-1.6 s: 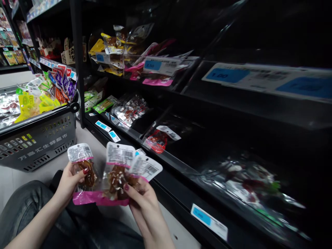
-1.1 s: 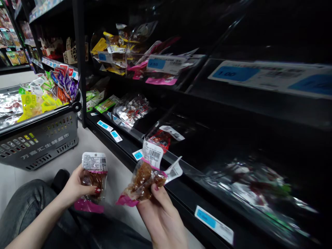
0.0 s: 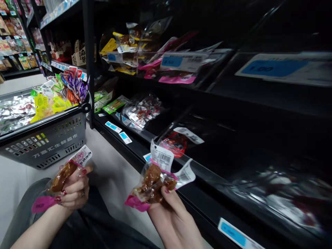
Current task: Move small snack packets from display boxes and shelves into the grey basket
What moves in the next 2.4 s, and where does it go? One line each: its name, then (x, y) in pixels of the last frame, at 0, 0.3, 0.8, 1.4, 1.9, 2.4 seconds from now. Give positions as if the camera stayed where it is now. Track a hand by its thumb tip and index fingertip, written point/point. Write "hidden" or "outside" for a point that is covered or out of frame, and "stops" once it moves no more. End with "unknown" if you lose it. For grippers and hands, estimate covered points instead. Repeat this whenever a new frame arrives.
pink-edged clear meat snack packet: (63, 178) (93, 184) (96, 181) (97, 183) hidden hidden
pink-edged clear meat snack packet: (153, 176) (155, 177) (113, 184) (107, 182) (96, 187) (87, 193)
pink-edged clear meat snack packet: (171, 182) (174, 183) (134, 188) (135, 187) (161, 186) (158, 185)
left hand: (67, 164)/(78, 171) (95, 178)/(94, 168) (102, 173)/(104, 165) (111, 184)/(107, 166) (97, 181)/(99, 167) (84, 181)/(93, 171)
right hand: (162, 182)/(162, 173) (164, 182)/(164, 174) (125, 187)/(123, 177) (126, 183)/(127, 176) (155, 178)/(156, 172) (158, 180)/(156, 174)

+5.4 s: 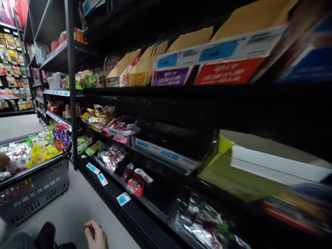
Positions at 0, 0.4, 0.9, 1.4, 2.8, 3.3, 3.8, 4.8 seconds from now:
pink-edged clear meat snack packet: hidden hidden hidden (91, 182) (83, 220) (80, 231) (82, 231) (86, 231)
pink-edged clear meat snack packet: hidden hidden hidden hidden (97, 224) (118, 224) (123, 223) (88, 235)

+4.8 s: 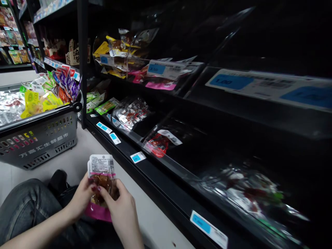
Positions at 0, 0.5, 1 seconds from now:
pink-edged clear meat snack packet: (102, 188) (100, 189) (94, 189)
left hand: (94, 181)/(102, 173) (99, 179)/(99, 170) (101, 178)/(99, 178)

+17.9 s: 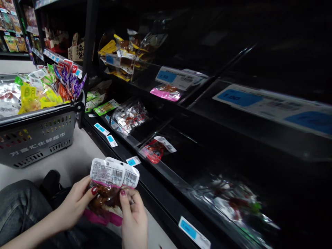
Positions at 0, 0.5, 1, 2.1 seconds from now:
pink-edged clear meat snack packet: (104, 190) (59, 185) hidden (93, 192)
pink-edged clear meat snack packet: (123, 193) (124, 195) (124, 195) (115, 196)
left hand: (97, 186)/(105, 177) (68, 174)/(73, 183) unknown
right hand: (122, 189)/(119, 190) (129, 188)/(127, 182) (130, 188)/(127, 183) (122, 190)/(118, 193)

